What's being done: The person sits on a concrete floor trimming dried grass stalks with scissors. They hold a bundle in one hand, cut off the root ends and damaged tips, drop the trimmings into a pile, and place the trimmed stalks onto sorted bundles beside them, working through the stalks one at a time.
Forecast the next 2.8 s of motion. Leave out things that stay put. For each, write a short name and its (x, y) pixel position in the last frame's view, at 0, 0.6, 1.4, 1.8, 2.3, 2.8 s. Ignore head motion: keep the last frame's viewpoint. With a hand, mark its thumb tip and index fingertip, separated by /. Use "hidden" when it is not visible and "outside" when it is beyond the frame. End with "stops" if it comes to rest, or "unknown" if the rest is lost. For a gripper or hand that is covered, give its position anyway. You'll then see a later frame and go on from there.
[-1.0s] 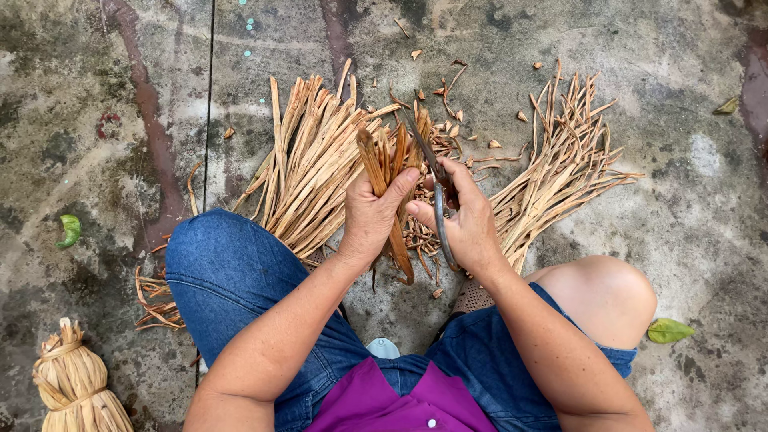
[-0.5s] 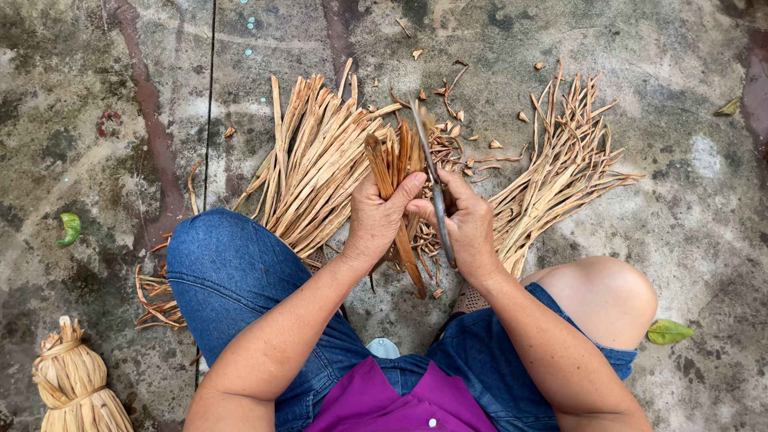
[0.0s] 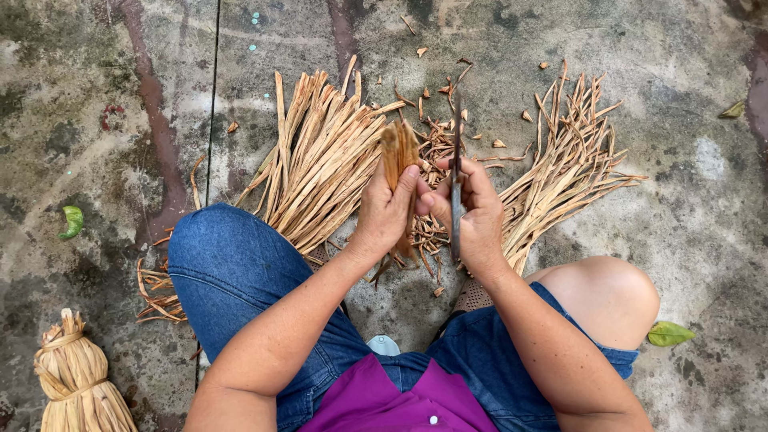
large metal scissors: (456, 178) (488, 151) (433, 179) (461, 166) (489, 154) (473, 135)
small bunch of short brown dried stalks: (401, 180) (421, 190) (394, 176) (364, 167) (112, 98) hidden
left hand: (416, 169)/(417, 168) (443, 198)/(438, 166) (415, 172)/(408, 159) (369, 150)/(385, 157) (156, 92)/(146, 112) (306, 183)/(296, 176)
right hand: (424, 197)/(442, 162) (450, 178)/(468, 151) (406, 205)/(427, 172) (436, 181)/(440, 172) (475, 162)/(467, 159) (457, 149)/(453, 148)

